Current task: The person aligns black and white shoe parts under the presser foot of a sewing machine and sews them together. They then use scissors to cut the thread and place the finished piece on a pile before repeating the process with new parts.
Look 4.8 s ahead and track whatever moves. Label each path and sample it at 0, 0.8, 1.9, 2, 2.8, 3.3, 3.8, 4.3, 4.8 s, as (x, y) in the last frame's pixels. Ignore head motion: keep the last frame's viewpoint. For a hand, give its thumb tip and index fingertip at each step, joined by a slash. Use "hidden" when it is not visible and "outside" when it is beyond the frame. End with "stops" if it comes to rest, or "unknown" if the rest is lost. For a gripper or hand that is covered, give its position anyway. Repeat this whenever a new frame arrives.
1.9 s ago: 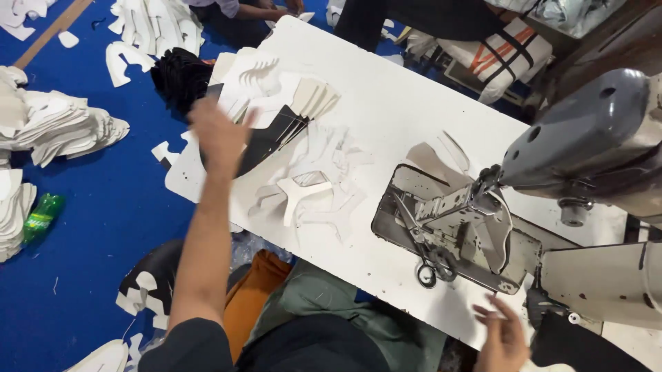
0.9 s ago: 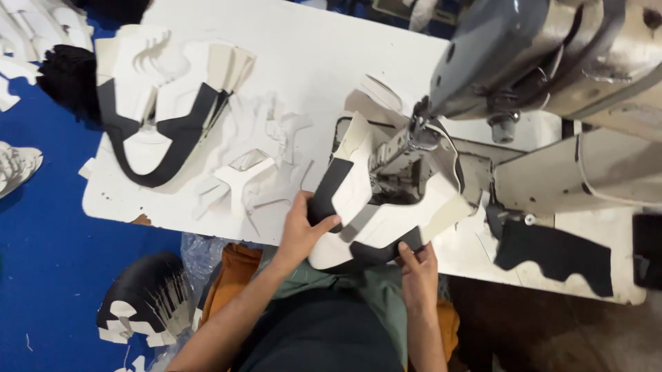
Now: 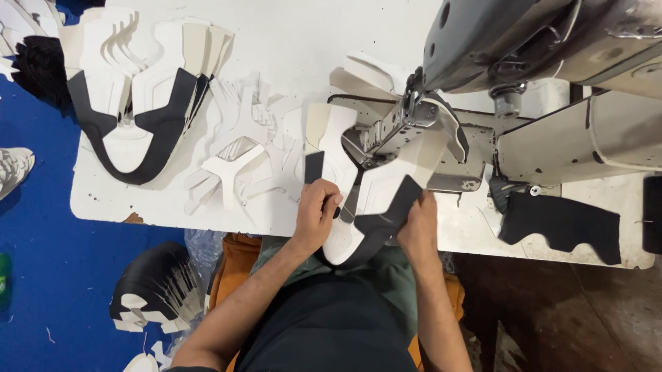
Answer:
black and white shoe upper: (367, 191) (360, 185) (358, 191) (358, 191) (370, 178) (373, 179) (377, 198) (379, 202) (373, 207)
black-handled scissors: hidden (426, 293) (457, 202) (452, 202) (451, 190) stops
white Y-shaped overlay piece: (229, 172) (229, 172) (229, 172) (229, 172) (229, 172) (230, 164) (352, 189) (361, 190) (357, 182)
left hand: (342, 195)/(336, 199) (333, 188)/(331, 193) (312, 270)/(286, 269) (313, 251)/(287, 249) (326, 227)/(320, 220) (224, 172)/(202, 167) (336, 187)/(332, 179) (351, 185)/(345, 182) (338, 194)/(325, 176)
right hand: (403, 212)/(404, 188) (454, 297)/(412, 300) (439, 219)/(463, 208) (443, 215)/(459, 198) (361, 212)/(374, 186) (366, 209)/(373, 187) (383, 210)/(374, 197) (381, 207)/(373, 201) (380, 212)/(374, 205)

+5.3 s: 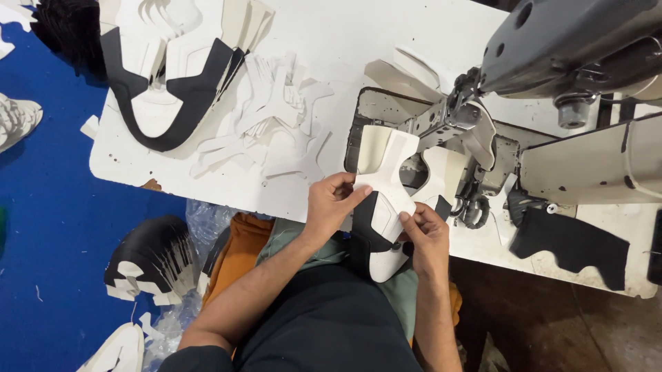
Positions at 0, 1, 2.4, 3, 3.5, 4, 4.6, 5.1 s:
black and white shoe upper: (398, 205) (399, 206) (400, 208) (407, 208) (408, 211) (406, 211) (435, 193) (439, 186)
white Y-shaped overlay piece: (387, 178) (389, 179) (385, 181) (390, 185) (390, 192) (387, 193) (432, 166) (436, 155)
left hand: (367, 189)/(365, 184) (370, 189)/(364, 185) (365, 189)/(360, 190) (381, 182)/(377, 162) (393, 170)/(389, 161) (391, 166)/(388, 161) (446, 125)/(444, 121) (447, 124)/(441, 116)
right hand: (402, 214)/(401, 207) (404, 214)/(404, 205) (402, 214)/(399, 209) (407, 220)/(407, 211) (407, 228)/(408, 217) (406, 230)/(408, 220) (447, 210)/(448, 203) (455, 197)/(456, 189)

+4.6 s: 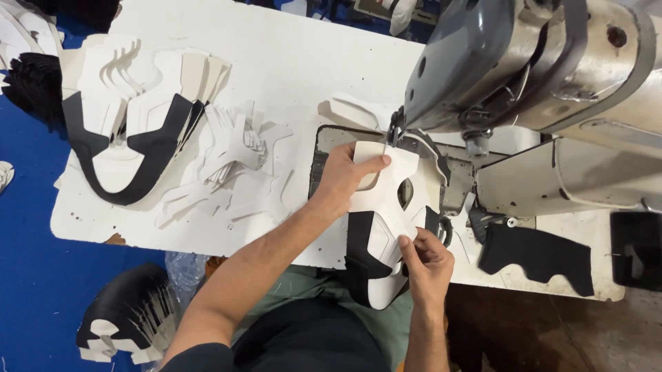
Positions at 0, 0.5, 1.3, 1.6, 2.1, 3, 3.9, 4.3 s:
black and white shoe upper: (390, 222) (392, 215) (394, 202) (393, 194) (375, 181) (382, 181) (362, 178) (375, 179)
white Y-shaped overlay piece: (386, 196) (389, 187) (390, 166) (395, 161) (396, 152) (396, 161) (391, 134) (389, 129)
left hand: (385, 160)/(386, 156) (385, 160)/(381, 152) (376, 156)/(379, 147) (379, 142)/(380, 131) (393, 127)/(394, 111) (389, 167)/(377, 142) (388, 134)/(379, 121) (382, 130)/(371, 118)
right hand: (402, 238)/(405, 230) (407, 225)/(409, 217) (414, 202)/(416, 193) (414, 192)/(414, 186) (393, 183)/(393, 189) (392, 186)/(384, 194) (391, 156)/(378, 179) (400, 153)/(390, 178)

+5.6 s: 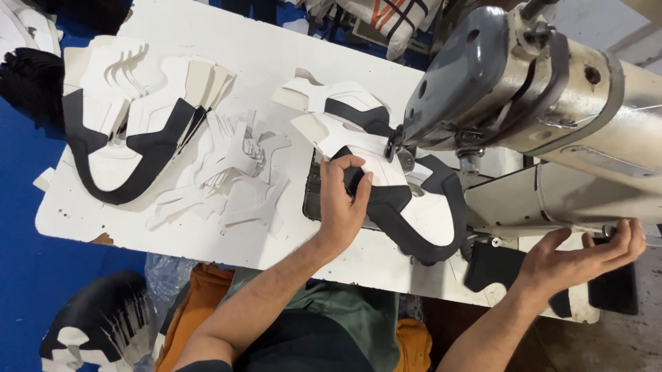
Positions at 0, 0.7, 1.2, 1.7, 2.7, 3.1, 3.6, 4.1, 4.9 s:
black and white shoe upper: (393, 186) (403, 191) (403, 191) (403, 191) (411, 194) (387, 166) (383, 161) (382, 161) (415, 169)
black and white shoe upper: (341, 103) (341, 103) (289, 101) (219, 124) hidden hidden hidden hidden hidden
black-handled scissors: (430, 248) (430, 248) (422, 250) (388, 286) (369, 230) stops
white Y-shaped overlay piece: (352, 145) (347, 162) (347, 162) (347, 162) (371, 189) (383, 189) (397, 173) (403, 163) (410, 160)
left hand: (370, 177)/(359, 164) (336, 127)/(336, 125) (297, 127)/(280, 118) (256, 172)/(238, 151) (367, 193)/(358, 180) (373, 214)/(367, 183) (387, 197)/(377, 168) (392, 177)/(384, 150) (392, 140)/(396, 129)
right hand: (565, 240)/(615, 225) (529, 256)/(569, 241) (421, 255)/(446, 240) (382, 292)/(386, 280) (407, 237)/(419, 217) (405, 205)/(414, 177) (417, 189)/(422, 165) (419, 171)/(422, 154) (420, 173)/(430, 154)

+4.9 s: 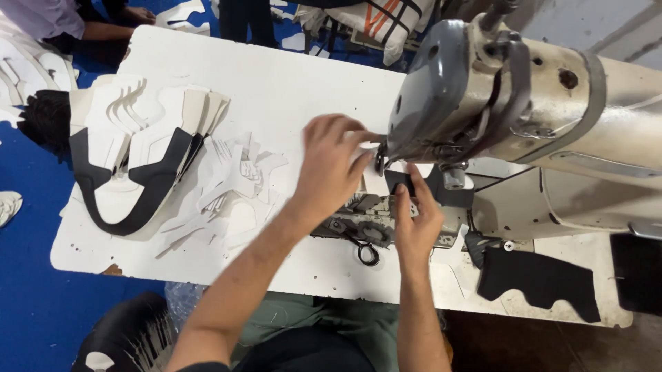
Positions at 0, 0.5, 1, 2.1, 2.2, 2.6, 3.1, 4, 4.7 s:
black and white shoe upper: (398, 181) (394, 173) (394, 175) (396, 167) (395, 167) (393, 165) stops
black and white shoe upper: (124, 160) (124, 160) (124, 160) (124, 160) (124, 160) (124, 160) (129, 159) (246, 253) (357, 242)
white Y-shaped overlay piece: (372, 181) (365, 166) (366, 165) (365, 150) (361, 150) (356, 144) hidden hidden hidden
left hand: (365, 155)/(369, 144) (378, 181)/(369, 183) (379, 180)/(372, 180) (370, 162)/(369, 175) (368, 160)/(367, 173) (354, 163)/(354, 175) (128, 162)/(68, 169) (214, 248)/(193, 212) (276, 217)/(262, 196)
right hand: (401, 185)/(412, 165) (400, 192)/(415, 168) (400, 193)/(414, 167) (415, 209)/(431, 176) (498, 216)/(513, 196) (570, 231)/(626, 231) (444, 288)/(439, 275) (332, 303)/(325, 282) (345, 268)/(354, 246)

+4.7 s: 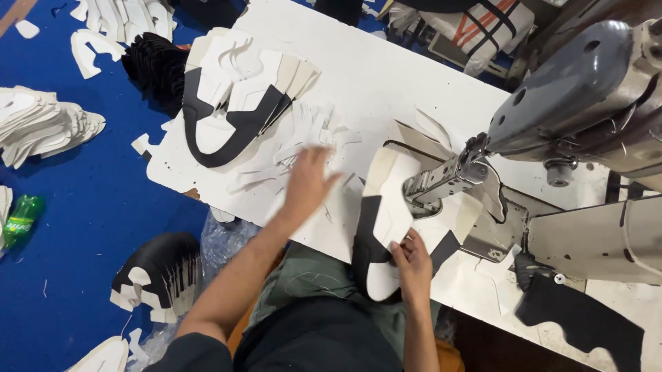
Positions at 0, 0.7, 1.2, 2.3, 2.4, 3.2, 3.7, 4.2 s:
white Y-shaped overlay piece: (310, 155) (361, 192) (397, 201) (397, 204) (397, 204) (396, 205) (396, 205) (394, 210)
left hand: (343, 179)/(334, 157) (351, 187)/(347, 181) (379, 206)/(373, 210) (377, 214)/(376, 212) (376, 214)/(376, 213) (377, 215)/(372, 216) (389, 218)/(389, 211) (390, 218)/(389, 215)
right hand: (394, 243)/(404, 226) (403, 246)/(408, 229) (413, 240)/(407, 234) (412, 239)/(408, 234) (412, 240)/(408, 233) (413, 239)/(406, 235) (413, 240)/(407, 239) (429, 244)/(411, 238)

